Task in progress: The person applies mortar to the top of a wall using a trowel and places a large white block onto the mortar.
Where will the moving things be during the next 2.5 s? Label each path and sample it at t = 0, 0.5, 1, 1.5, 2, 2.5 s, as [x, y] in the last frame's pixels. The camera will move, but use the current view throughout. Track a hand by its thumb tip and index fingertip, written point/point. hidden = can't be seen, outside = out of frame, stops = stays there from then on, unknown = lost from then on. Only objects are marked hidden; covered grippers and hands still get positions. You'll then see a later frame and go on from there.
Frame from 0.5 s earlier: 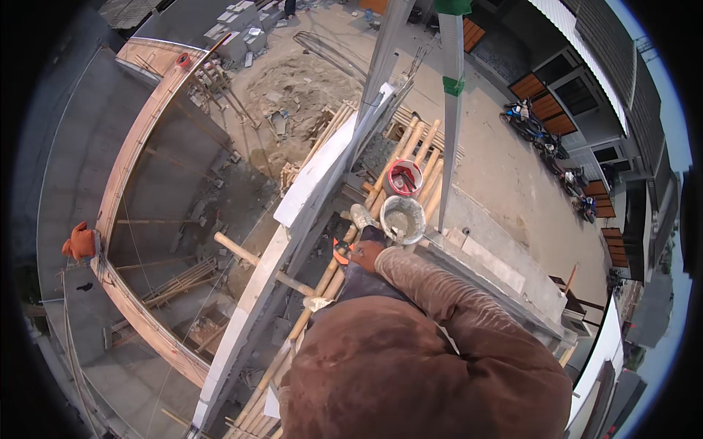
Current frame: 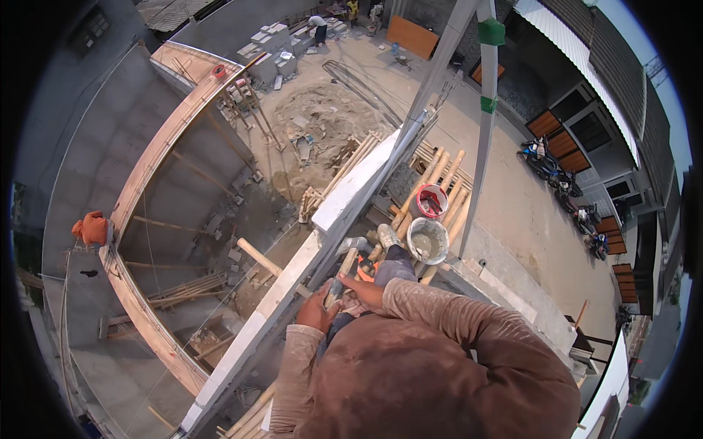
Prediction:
white mortar bucket with trowel: [427, 240] [427, 240] [427, 240] [427, 240] [427, 240] [409, 235]
wooden-handled hammer: [342, 277] [361, 263] [438, 296] [409, 319] [408, 322] [432, 292]
left hand: [340, 304]/[330, 283] [286, 337]/[286, 335] [297, 313]/[294, 312] [388, 245]/[381, 248] [402, 246]/[402, 244] [370, 254]/[369, 252]
right hand: [343, 277]/[339, 291] [371, 233]/[356, 244] [425, 302]/[433, 308] [402, 322]/[405, 333] [404, 325]/[405, 332] [426, 301]/[433, 302]

